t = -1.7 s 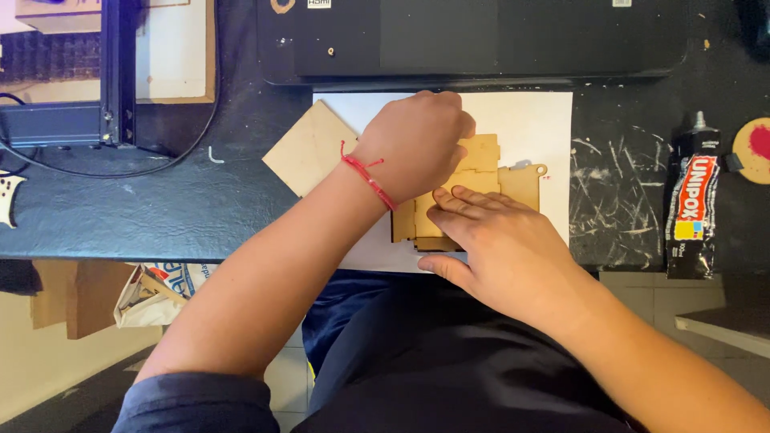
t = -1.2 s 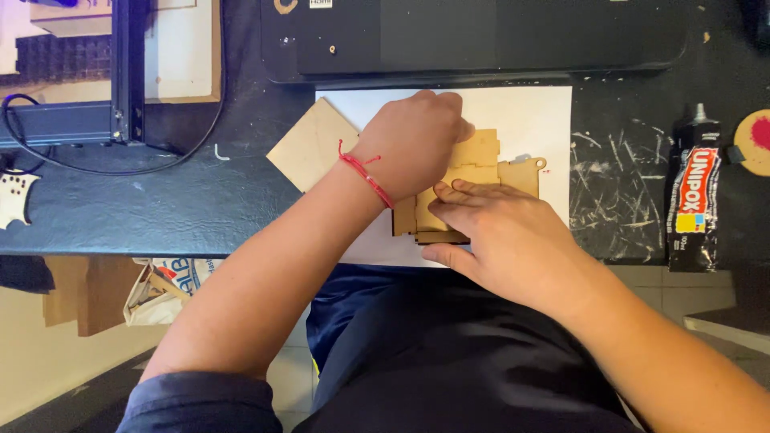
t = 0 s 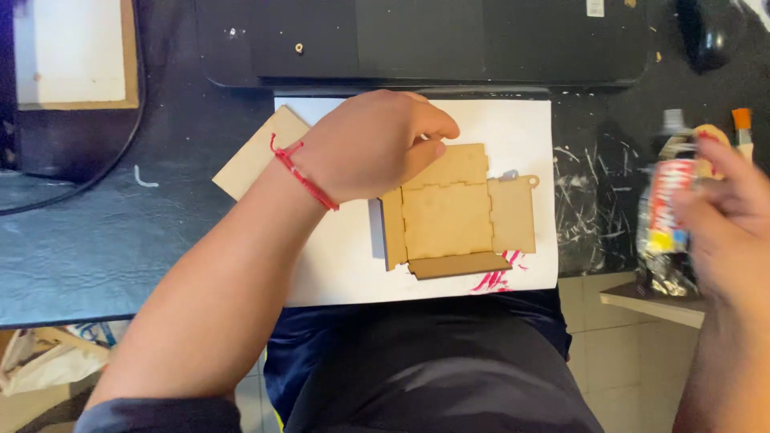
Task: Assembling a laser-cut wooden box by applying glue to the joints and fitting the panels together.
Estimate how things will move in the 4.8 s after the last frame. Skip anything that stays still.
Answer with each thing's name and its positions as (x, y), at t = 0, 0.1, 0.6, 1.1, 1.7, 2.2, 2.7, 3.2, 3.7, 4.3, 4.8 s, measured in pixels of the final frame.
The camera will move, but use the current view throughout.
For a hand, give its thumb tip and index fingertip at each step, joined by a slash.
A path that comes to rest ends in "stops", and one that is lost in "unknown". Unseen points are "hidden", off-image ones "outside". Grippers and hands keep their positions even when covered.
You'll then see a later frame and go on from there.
black Unipox glue tube: (668, 210) (721, 235) (622, 241) (608, 174) (583, 171) (573, 178) (572, 176) (584, 173) (549, 176) (549, 174) (533, 174)
left hand: (436, 142)/(434, 151) (433, 134)/(415, 148) (502, 210)/(524, 157) (488, 196)/(495, 162) (409, 171)/(404, 184) (414, 168)/(404, 184) (418, 168)/(407, 181) (410, 172)/(404, 182) (426, 170)/(409, 177) (424, 171)/(416, 171) (420, 169)/(420, 171)
right hand: (673, 200)/(702, 146) (718, 214)/(718, 249) (616, 209)/(597, 217) (573, 172)/(584, 148) (518, 175)/(535, 164) (511, 178)/(529, 170) (510, 178)/(533, 170) (538, 170)/(560, 164) (491, 179)/(508, 171) (496, 179)/(517, 169) (490, 175)/(511, 167)

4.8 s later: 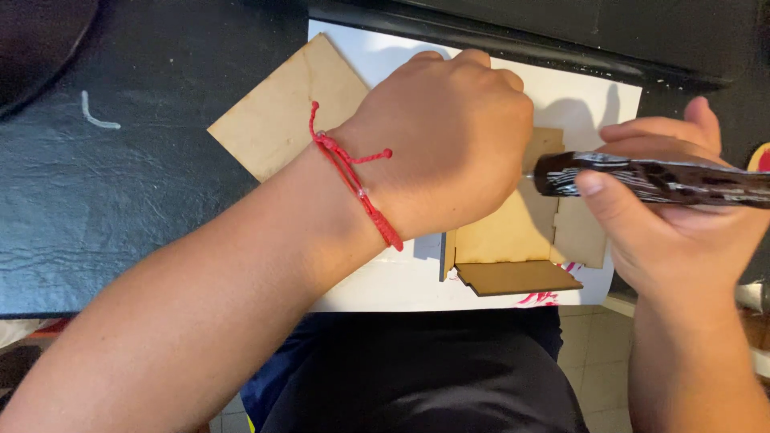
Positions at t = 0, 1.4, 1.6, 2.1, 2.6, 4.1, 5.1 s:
black Unipox glue tube: (662, 182) (663, 169) (654, 175) (653, 176) (625, 180) (653, 173) (608, 138)
left hand: (492, 151)/(485, 153) (474, 144)/(475, 152) (478, 143)/(478, 145) (473, 142)/(474, 149) (478, 127)/(478, 136) (412, 131)/(375, 133) (389, 120)/(446, 137)
right hand: (578, 171)/(608, 164) (597, 164)/(624, 151) (563, 171)/(590, 164) (567, 170)/(597, 163) (538, 174)/(562, 170) (579, 170)/(603, 153) (515, 145)/(548, 139)

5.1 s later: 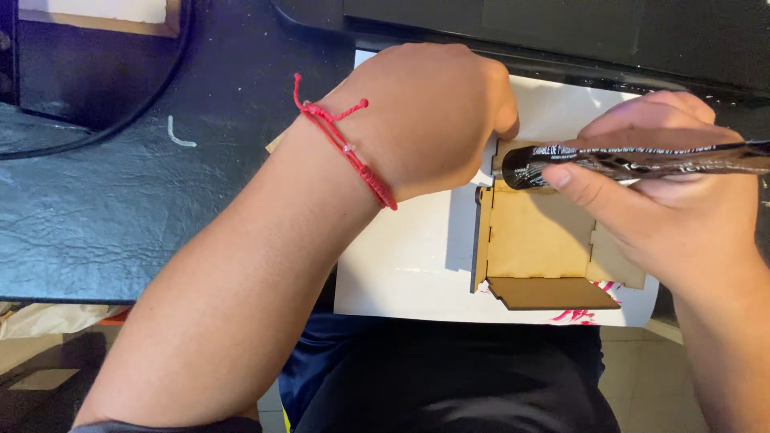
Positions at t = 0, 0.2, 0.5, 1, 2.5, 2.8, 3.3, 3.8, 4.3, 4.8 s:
black Unipox glue tube: (644, 160) (641, 149) (641, 145) (638, 151) outside (766, 172) outside outside (752, 227) (729, 262)
left hand: (424, 142)/(479, 157) (428, 138)/(490, 157) (431, 135)/(490, 156) (425, 135)/(479, 158) (477, 138)/(509, 139) (478, 134)/(507, 140) (471, 139)/(511, 139) (482, 138)/(511, 135) (465, 134)/(470, 138) (472, 129)/(450, 141)
right hand: (547, 166)/(582, 160) (547, 152)/(586, 143) (548, 148)/(590, 130) (548, 157)/(585, 145) (675, 155)/(705, 143) (671, 164)/(705, 152) outside (703, 187)/(740, 175) (762, 238)/(756, 203) (744, 276)/(742, 236)

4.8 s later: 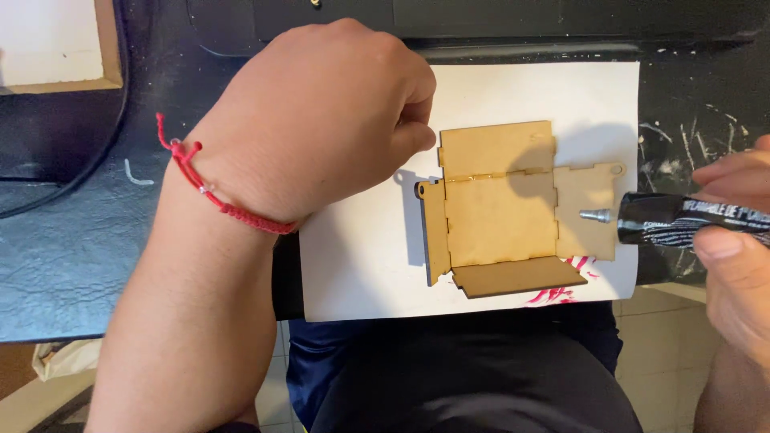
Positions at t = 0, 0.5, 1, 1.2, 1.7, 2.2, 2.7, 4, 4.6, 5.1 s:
black Unipox glue tube: (700, 223) (622, 208) (605, 189) (595, 182) (580, 188) (583, 181) (582, 211) (581, 193) (580, 174) (580, 170)
left hand: (398, 130)/(381, 144) (463, 263)/(442, 181) (445, 314)/(433, 205) (444, 312)/(432, 207) (444, 307)/(429, 206) (446, 302)/(429, 206) (445, 303)/(429, 204) (444, 306)/(426, 201) stops
right hand: (713, 236)/(712, 193) (535, 209)/(563, 197) (509, 208)/(537, 191) (500, 201)/(531, 181) (493, 202)/(525, 179) (500, 187)/(527, 172) (505, 227)/(525, 203) (508, 207)/(530, 185) (506, 184)/(531, 163) (508, 181)/(533, 161)

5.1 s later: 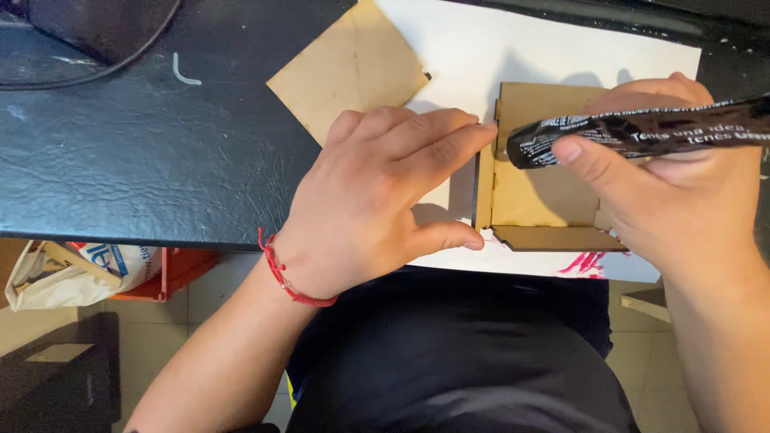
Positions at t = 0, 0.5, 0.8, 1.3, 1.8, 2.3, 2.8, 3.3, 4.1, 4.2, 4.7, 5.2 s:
black Unipox glue tube: (644, 131) (652, 139) outside outside (764, 219) (745, 218) (733, 222) (734, 222) (735, 207) (736, 213) (743, 215) (733, 204)
left hand: (484, 249)/(487, 134) (488, 248)/(489, 134) (488, 251)/(486, 128) (544, 282)/(546, 213) (530, 225)/(531, 238) (523, 213)/(526, 235) (521, 213)/(523, 238) (517, 213)/(519, 238) (522, 218)/(521, 236) (528, 219)/(525, 234) (526, 227)/(529, 242) (519, 225)/(534, 235)
right hand: (565, 138)/(593, 120) (565, 141)/(601, 120) outside (673, 202)/(701, 194) (678, 213)/(692, 209) (658, 213)/(679, 212) (650, 217)/(668, 214) (649, 219)/(673, 224) (655, 202)/(669, 203) (653, 211)/(672, 215) (677, 209)/(686, 210) (663, 194)/(677, 207)

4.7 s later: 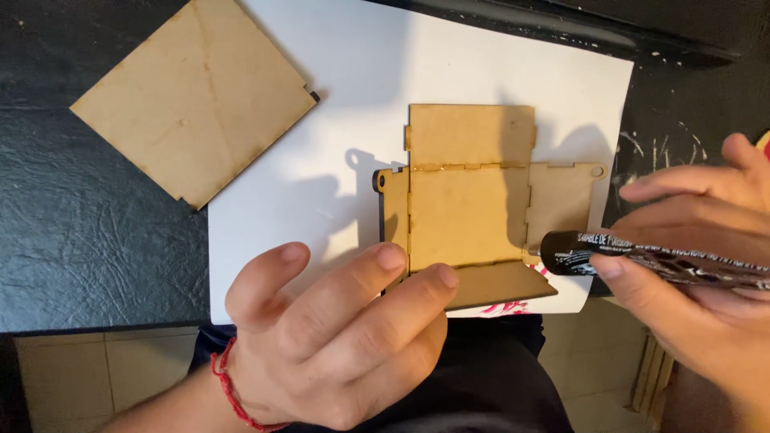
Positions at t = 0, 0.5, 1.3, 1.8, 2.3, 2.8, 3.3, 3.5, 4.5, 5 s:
black Unipox glue tube: (662, 263) (652, 254) (656, 254) (660, 221) (657, 227) (658, 225) (661, 211) (664, 196) (658, 199) (655, 171)
right hand: (598, 253)/(607, 252) (584, 237)/(599, 249) (586, 241)/(603, 255) (595, 210)/(606, 205) (590, 214)/(604, 219) (594, 206)/(611, 205) (596, 195)/(619, 197) (603, 180)/(628, 181) (597, 179)/(622, 183) (597, 152)/(625, 157)

